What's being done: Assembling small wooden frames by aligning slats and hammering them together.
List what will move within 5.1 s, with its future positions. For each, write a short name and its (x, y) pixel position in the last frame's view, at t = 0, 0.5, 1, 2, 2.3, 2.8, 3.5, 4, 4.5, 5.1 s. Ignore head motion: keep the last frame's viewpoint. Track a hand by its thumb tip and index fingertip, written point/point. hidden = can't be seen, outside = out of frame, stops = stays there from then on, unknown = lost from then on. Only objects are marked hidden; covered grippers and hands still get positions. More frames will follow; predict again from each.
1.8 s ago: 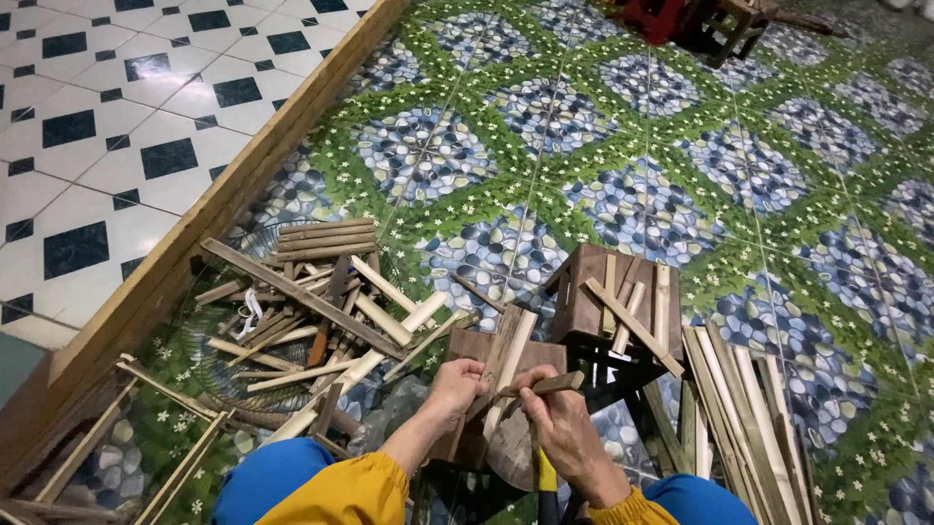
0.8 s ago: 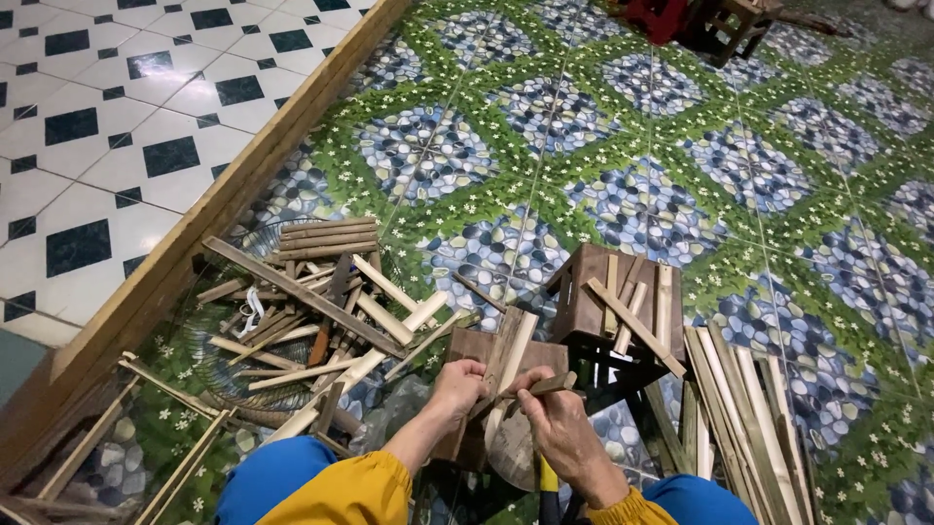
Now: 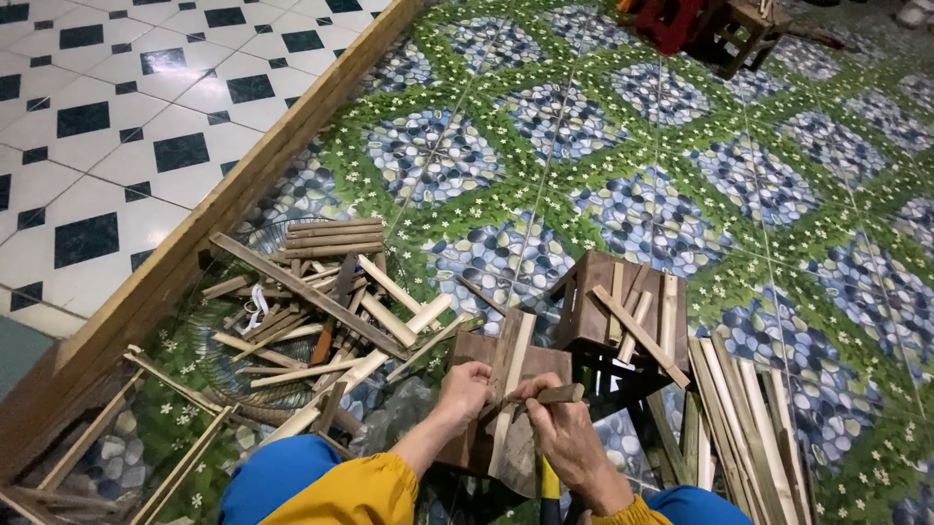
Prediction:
yellow-handled claw hammer: (550, 480) (550, 480) (550, 480) (550, 480) (550, 480) (597, 448) (587, 485) (574, 487) (572, 495) outside
flat brown wooden slat: (496, 379) (501, 373) (502, 372) (458, 374) (460, 392) (466, 416) (531, 421) (533, 419) (544, 425) (552, 466)
long dark wooden slat: (537, 398) (512, 402) (533, 392) (528, 400) (528, 414) (516, 430) stops
pale bamboo slat: (511, 388) (512, 392) (514, 392) hidden hidden (460, 367) (446, 387) stops
left hand: (487, 399)/(495, 378) (493, 400)/(495, 375) (492, 398)/(496, 379) (450, 385)/(462, 361) (456, 399)/(463, 368) (462, 412)/(473, 396) (510, 460)/(523, 431) (513, 464)/(524, 441) (508, 463)/(537, 439) (520, 489)/(527, 487)
right hand: (535, 405)/(524, 402) (537, 402)/(530, 403) (540, 399)/(530, 398) (543, 387)/(529, 375) (554, 423)/(569, 418) (597, 461)/(600, 461) (572, 504)/(590, 480) (560, 512)/(577, 490) outside/(575, 503) outside

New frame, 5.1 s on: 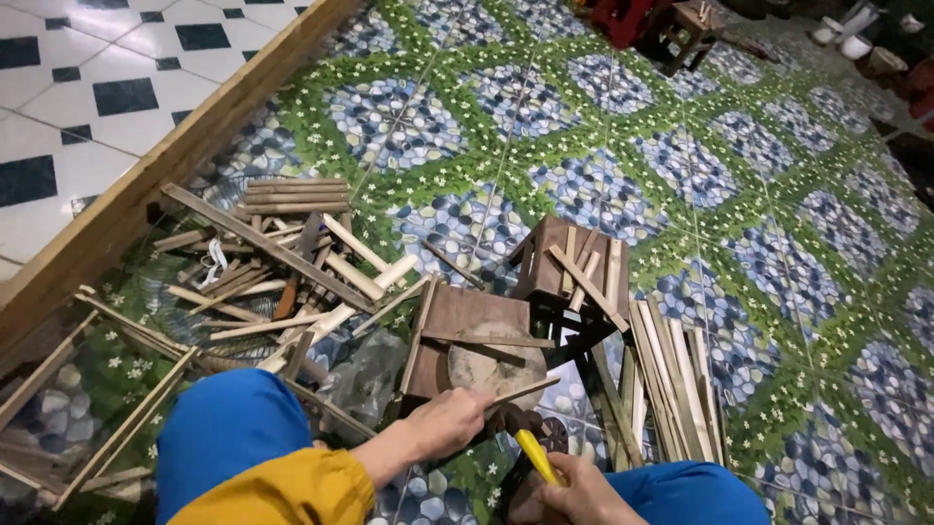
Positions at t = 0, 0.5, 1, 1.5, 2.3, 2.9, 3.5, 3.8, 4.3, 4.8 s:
yellow-handled claw hammer: (533, 449) (541, 452) (540, 455) (549, 427) (523, 385) stops
flat brown wooden slat: (508, 397) (501, 402) (490, 400) (469, 398) (474, 381) (483, 370) (483, 373) (482, 380) (462, 391) (396, 360)
left hand: (479, 417)/(485, 416) (474, 416)/(486, 411) (486, 414)/(507, 389) (470, 384)/(485, 384) (470, 380)/(477, 371) (475, 386)/(478, 374) (476, 387)/(475, 381) (466, 400)/(463, 400) (458, 422)/(462, 412) (403, 388)/(390, 367)
right hand: (544, 495)/(535, 474) (540, 491)/(537, 487) (557, 501)/(549, 475) (543, 459)/(539, 457) (504, 383)/(504, 378) (504, 386)/(502, 379) (491, 382)/(490, 380) (489, 391)/(488, 387) (484, 397)/(478, 396) (492, 387)/(490, 385)

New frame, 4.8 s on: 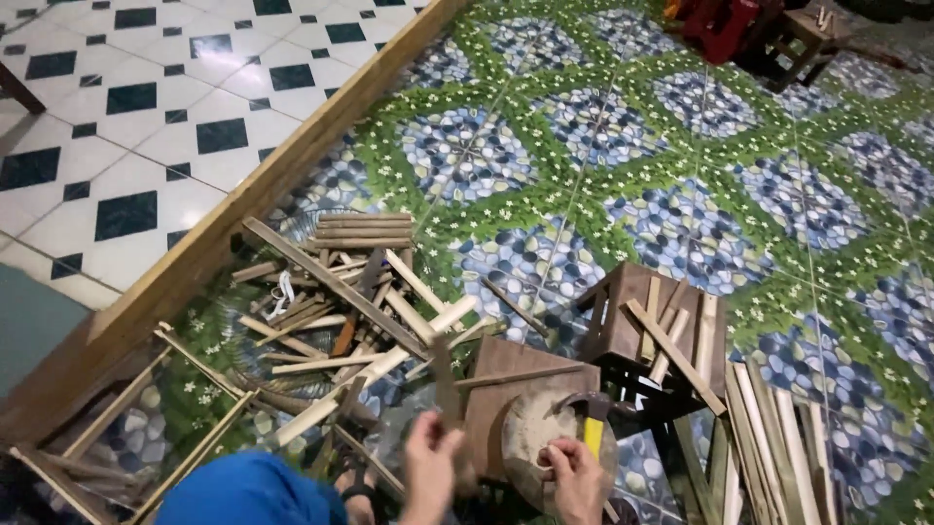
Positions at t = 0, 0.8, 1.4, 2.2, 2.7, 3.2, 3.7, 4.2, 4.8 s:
flat brown wooden slat: (451, 408) (415, 360) (560, 452) (571, 475) (577, 487) (579, 491) (580, 491) (597, 494) (602, 494)
long dark wooden slat: (518, 376) (474, 396) (596, 489) (593, 481) (587, 495) (588, 497) (588, 496) (604, 503) (616, 502)
left hand: (457, 441)/(445, 415) (413, 382)/(417, 367) (543, 486)/(541, 457) (554, 496)/(556, 472) (564, 518)/(571, 494) (564, 519)/(577, 503) outside/(584, 511) outside/(593, 509) outside/(597, 519)
right hand: (555, 451)/(552, 447) (477, 326)/(471, 321) (656, 447)/(653, 443) (652, 440)/(647, 426) (655, 440)/(651, 424) (654, 441)/(651, 427) (654, 439)/(650, 426) (679, 445)/(672, 430) (688, 443)/(677, 428)

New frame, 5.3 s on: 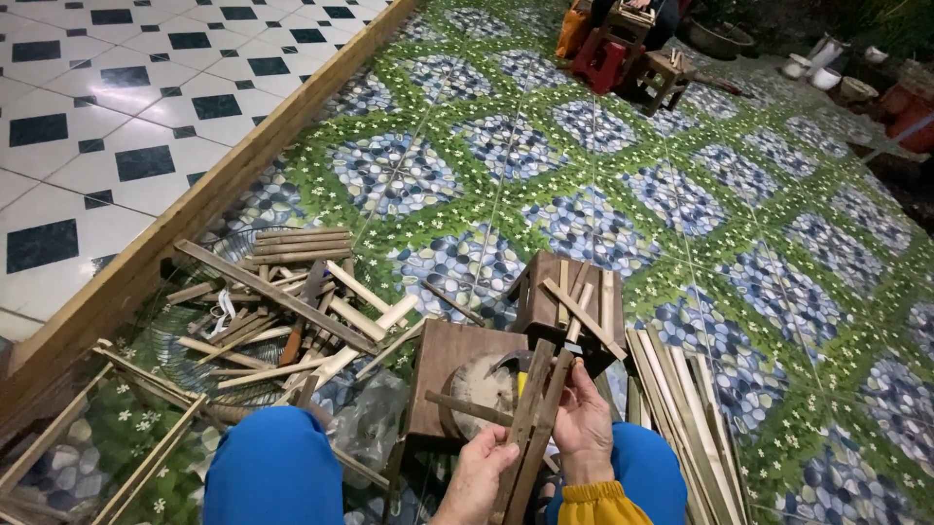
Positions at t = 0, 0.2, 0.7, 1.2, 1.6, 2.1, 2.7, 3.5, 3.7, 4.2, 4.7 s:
flat brown wooden slat: (521, 419) (519, 419) (505, 421) (496, 428) (492, 427) (495, 422) (497, 421) (499, 421) (498, 420) (371, 362) (367, 370)
long dark wooden slat: (539, 435) (538, 435) (530, 436) (527, 437) (524, 438) (521, 435) (522, 437) (527, 435) (525, 435) (484, 312) (485, 308)
left hand: (509, 451)/(522, 443) (509, 451)/(520, 446) (496, 442)/(507, 434) (483, 433)/(508, 427) (485, 434)/(503, 438) (490, 428)/(501, 427) (490, 432)/(492, 423) (492, 434)/(504, 432) (491, 434)/(504, 433) (371, 374)/(382, 363) (366, 382)/(378, 382)
right hand: (582, 369)/(576, 361) (580, 370)/(573, 360) (576, 367)/(564, 358) (575, 365)/(563, 357) (573, 365)/(560, 358) (567, 362)/(559, 356) (562, 367)/(556, 356) (564, 366)/(559, 356) (563, 366)/(558, 356) (438, 314)/(433, 316) (411, 348)/(410, 346)

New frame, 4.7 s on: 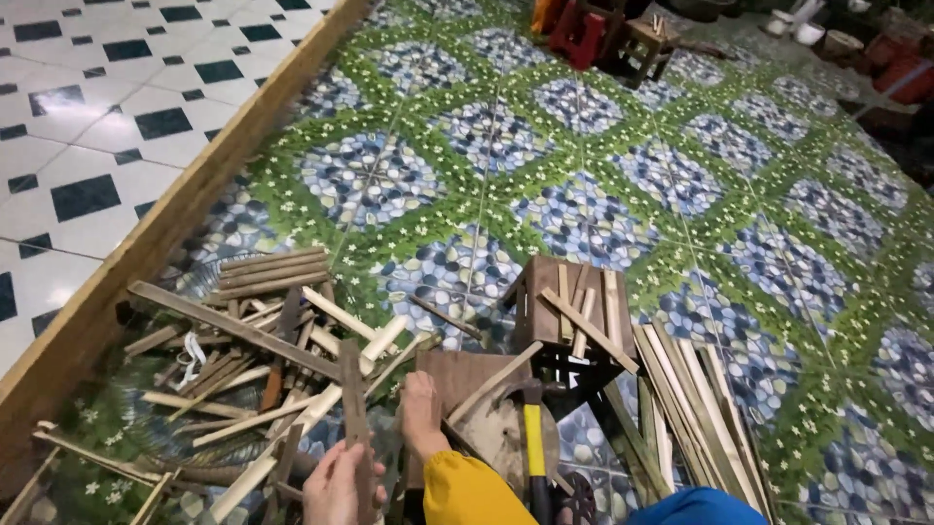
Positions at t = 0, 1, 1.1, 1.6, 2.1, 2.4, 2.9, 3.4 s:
flat brown wooden slat: (356, 430) (494, 446) (487, 440) (488, 445) (480, 447) stops
left hand: (355, 446)/(370, 441) (482, 458)/(483, 451) (472, 446)/(471, 435) (475, 454)/(475, 447) (460, 465)/(463, 456) (474, 459)/(468, 457) stops
right hand: (405, 388)/(404, 385) (531, 455)/(528, 447) (526, 457)/(522, 447) (498, 444)/(498, 440) (490, 450)/(491, 443) (485, 451)/(486, 449) (480, 457)/(485, 451) (493, 463)/(489, 452)

